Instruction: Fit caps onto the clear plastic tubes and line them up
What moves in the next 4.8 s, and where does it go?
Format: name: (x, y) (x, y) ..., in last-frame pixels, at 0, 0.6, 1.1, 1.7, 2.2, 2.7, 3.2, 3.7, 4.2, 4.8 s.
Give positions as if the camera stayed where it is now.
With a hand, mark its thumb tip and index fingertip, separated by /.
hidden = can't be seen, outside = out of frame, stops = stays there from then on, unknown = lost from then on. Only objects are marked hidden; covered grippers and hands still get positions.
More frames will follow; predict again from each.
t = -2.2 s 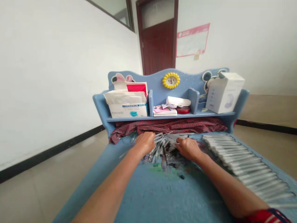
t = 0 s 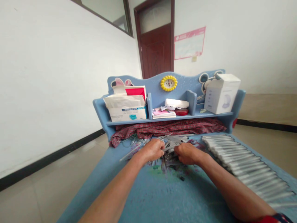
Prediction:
clear plastic pen tube: hidden hidden hidden (161, 133) (167, 139) (168, 146) (170, 145) (171, 144) (171, 145) (170, 150)
left hand: (161, 153)/(163, 155) (151, 150)/(154, 151) (156, 155)/(158, 156) (162, 139)/(163, 140) (166, 147)/(165, 149) (167, 152)/(167, 153) (169, 152)/(169, 155) (171, 153)/(170, 156) (172, 153)/(169, 157) (165, 155)/(164, 157)
right hand: (182, 155)/(179, 155) (181, 145)/(180, 144) (180, 146)/(178, 148) (179, 156)/(177, 155) (179, 157)/(177, 158) (181, 137)/(178, 136) (178, 137)/(175, 136) (179, 137)/(176, 134) (178, 137)/(176, 135) (176, 144)/(176, 145)

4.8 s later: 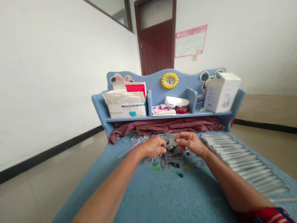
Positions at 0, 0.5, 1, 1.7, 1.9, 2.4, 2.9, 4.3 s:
clear plastic pen tube: (170, 147) (170, 148) (170, 148) (171, 148) (170, 148) (170, 148) (169, 139) (183, 134)
left hand: (164, 152)/(164, 154) (163, 152)/(161, 154) (163, 152)/(161, 154) (164, 153)/(163, 155) (164, 153)/(163, 155) (163, 153)/(163, 153) (164, 146)/(162, 148) (170, 149)/(171, 151)
right hand: (176, 141)/(176, 142) (176, 138)/(180, 147) (175, 141)/(177, 146) (175, 140)/(180, 150) (174, 142)/(180, 149) (174, 142)/(180, 150) (173, 139)/(176, 142) (187, 130)/(188, 132)

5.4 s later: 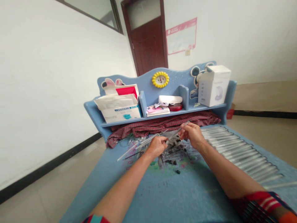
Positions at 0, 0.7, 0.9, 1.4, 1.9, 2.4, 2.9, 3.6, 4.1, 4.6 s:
clear plastic pen tube: (176, 132) (173, 131) (172, 131) (172, 131) (172, 131) (173, 132) (172, 132) (175, 129) (198, 123) (206, 128)
left hand: (167, 146)/(170, 144) (162, 136)/(160, 134) (162, 135)/(159, 134) (162, 134)/(160, 133) (164, 135)/(162, 135) (165, 137)/(163, 138) (165, 137)/(162, 137) (167, 131)/(165, 136) (170, 132)/(168, 139) (170, 137)/(168, 141)
right hand: (181, 127)/(182, 128) (180, 130)/(180, 129) (179, 130)/(179, 129) (179, 130)/(178, 128) (179, 129)/(179, 128) (176, 129)/(177, 129) (175, 129)/(176, 130) (171, 136)/(168, 133) (197, 128)/(194, 126) (214, 129)/(209, 130)

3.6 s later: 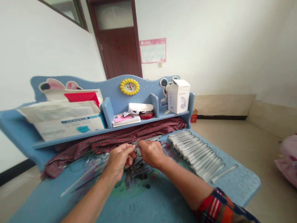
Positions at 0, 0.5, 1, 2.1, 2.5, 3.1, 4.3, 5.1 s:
clear plastic pen tube: (146, 141) (168, 133) (176, 136) hidden hidden hidden hidden hidden
clear plastic pen tube: hidden hidden hidden hidden hidden (137, 148) (122, 146) (121, 147)
left hand: (137, 145)/(135, 151) (139, 146)/(138, 155) (140, 152)/(139, 156) (133, 155)/(135, 153) (134, 159)/(139, 154) (134, 147)/(136, 152) (129, 148)/(128, 149) (128, 148)/(127, 149)
right hand: (142, 150)/(139, 147) (168, 137)/(165, 136) (182, 136)/(179, 138) (147, 155)/(151, 153) (145, 157)/(146, 153) (143, 149)/(144, 150) (148, 155)/(149, 155) (145, 158)/(146, 159)

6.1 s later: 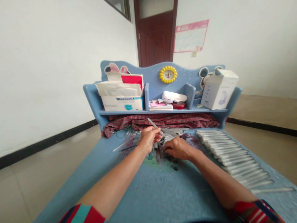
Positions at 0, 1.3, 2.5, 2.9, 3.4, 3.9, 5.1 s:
clear plastic pen tube: (155, 126) (154, 126) (131, 106) (133, 110) (154, 126) stops
thin pen refill: (165, 149) (169, 138) (140, 100) hidden hidden hidden hidden
left hand: (162, 129)/(159, 130) (160, 129)/(158, 131) (129, 109)/(132, 105) (133, 109)/(136, 107) (158, 126)/(159, 128) (160, 128)/(162, 130) (159, 128)/(160, 130)
right hand: (168, 151)/(167, 154) (177, 140)/(176, 143) (175, 140)/(175, 141) (171, 145)/(173, 145) (168, 137)/(170, 138) (170, 136)/(170, 138) (170, 154)/(169, 158)

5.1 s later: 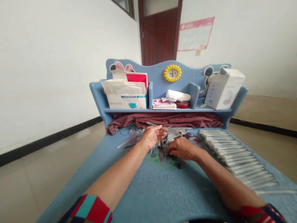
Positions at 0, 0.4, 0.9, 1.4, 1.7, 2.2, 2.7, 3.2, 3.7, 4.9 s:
small pen cap: hidden (169, 148) (176, 132) (173, 131) stops
right hand: (173, 152)/(172, 156) (173, 149)/(170, 151) (177, 133)/(176, 132) (176, 133)/(175, 131) (175, 133)/(175, 131) (174, 133)/(174, 131) (173, 131)/(173, 137) stops

